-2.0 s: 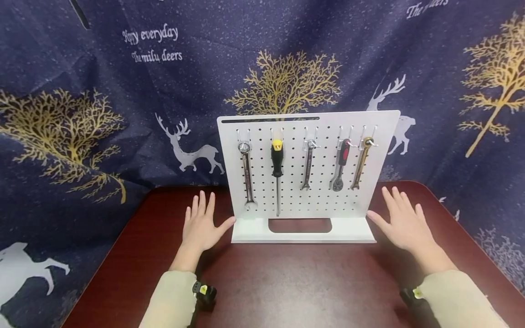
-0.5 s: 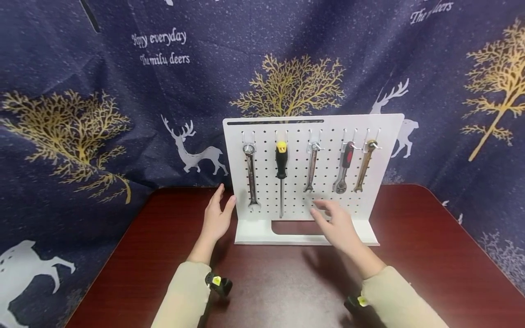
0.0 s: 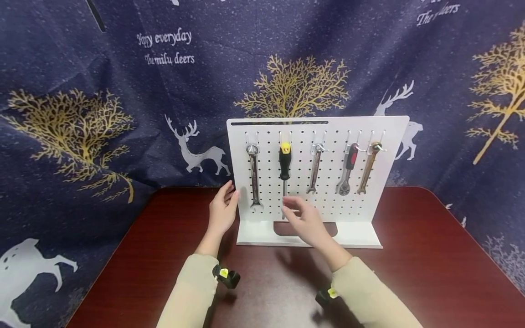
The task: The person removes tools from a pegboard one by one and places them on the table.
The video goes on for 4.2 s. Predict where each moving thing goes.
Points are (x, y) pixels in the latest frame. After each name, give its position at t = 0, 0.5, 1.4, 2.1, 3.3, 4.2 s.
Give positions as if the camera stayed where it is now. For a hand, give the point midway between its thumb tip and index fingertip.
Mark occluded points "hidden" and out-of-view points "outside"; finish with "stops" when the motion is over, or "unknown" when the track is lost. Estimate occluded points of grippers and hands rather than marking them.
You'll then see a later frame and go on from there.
large silver combination wrench: (254, 179) (254, 179) (248, 178) (254, 187) (255, 196) (271, 194)
right hand: (282, 204) (261, 194) (248, 191) (253, 208) (256, 222) (271, 220)

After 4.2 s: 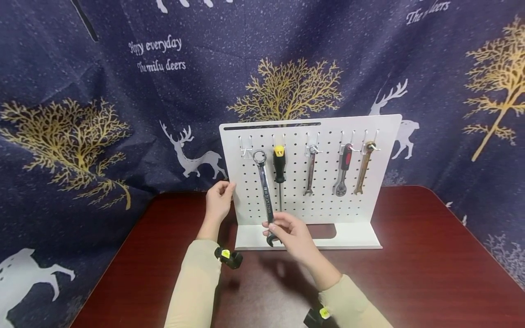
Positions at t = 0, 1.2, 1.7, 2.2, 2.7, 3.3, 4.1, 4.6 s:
large silver combination wrench: (267, 197) (298, 191) (315, 191) (333, 194) (353, 187) (384, 183) (404, 190) (402, 197)
right hand: (267, 223) (296, 217) (313, 220) (331, 222) (347, 215) (372, 209) (399, 214) (399, 219)

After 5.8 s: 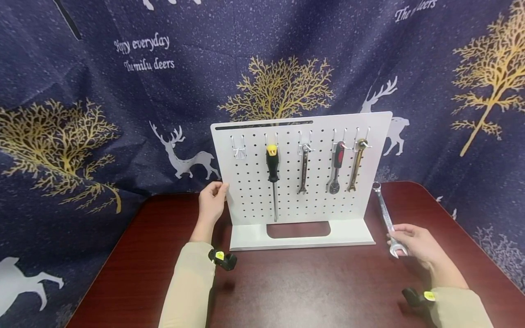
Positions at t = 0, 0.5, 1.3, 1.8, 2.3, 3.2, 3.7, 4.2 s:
large silver combination wrench: (386, 216) (385, 226) (388, 230) stops
right hand: (389, 234) (389, 240) (397, 243) (395, 234) (374, 224) (326, 198) (300, 196) (274, 194)

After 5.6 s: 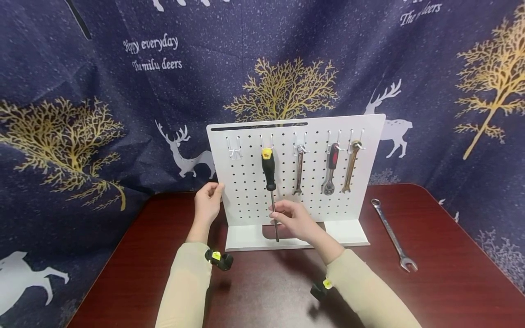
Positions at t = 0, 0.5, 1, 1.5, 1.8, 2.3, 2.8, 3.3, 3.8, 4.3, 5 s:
black and yellow screwdriver: (272, 192) (275, 197) (277, 202) (292, 204) (303, 204) (323, 207) (345, 210) (363, 212) (381, 211) (398, 209) (408, 217)
right hand: (269, 214) (273, 222) (276, 227) (288, 228) (301, 227) (320, 228) (344, 228) (361, 231) (378, 228) (397, 225) (410, 230)

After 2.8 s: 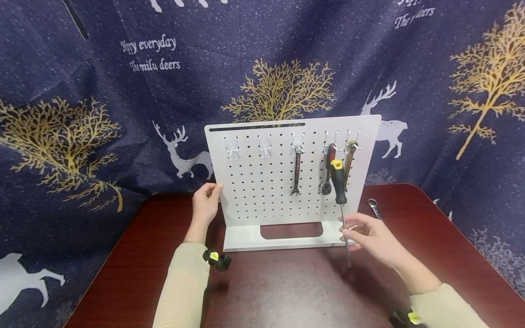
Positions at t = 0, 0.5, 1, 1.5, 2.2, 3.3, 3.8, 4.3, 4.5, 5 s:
black and yellow screwdriver: (342, 210) (359, 211) (377, 210) (394, 208) (404, 216) (399, 223) stops
right hand: (341, 228) (358, 230) (374, 227) (393, 224) (405, 229) (404, 234) unknown

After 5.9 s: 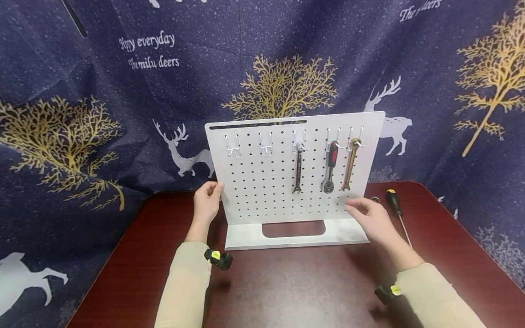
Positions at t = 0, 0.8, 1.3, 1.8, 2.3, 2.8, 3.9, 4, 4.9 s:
small silver combination wrench: (299, 169) (299, 169) (299, 169) (295, 169) (294, 175) (301, 179) (322, 186) (328, 188) (388, 206)
right hand: (348, 205) (311, 180) (301, 178) (295, 182) (290, 188) (297, 198) (319, 205) (325, 208) (386, 223)

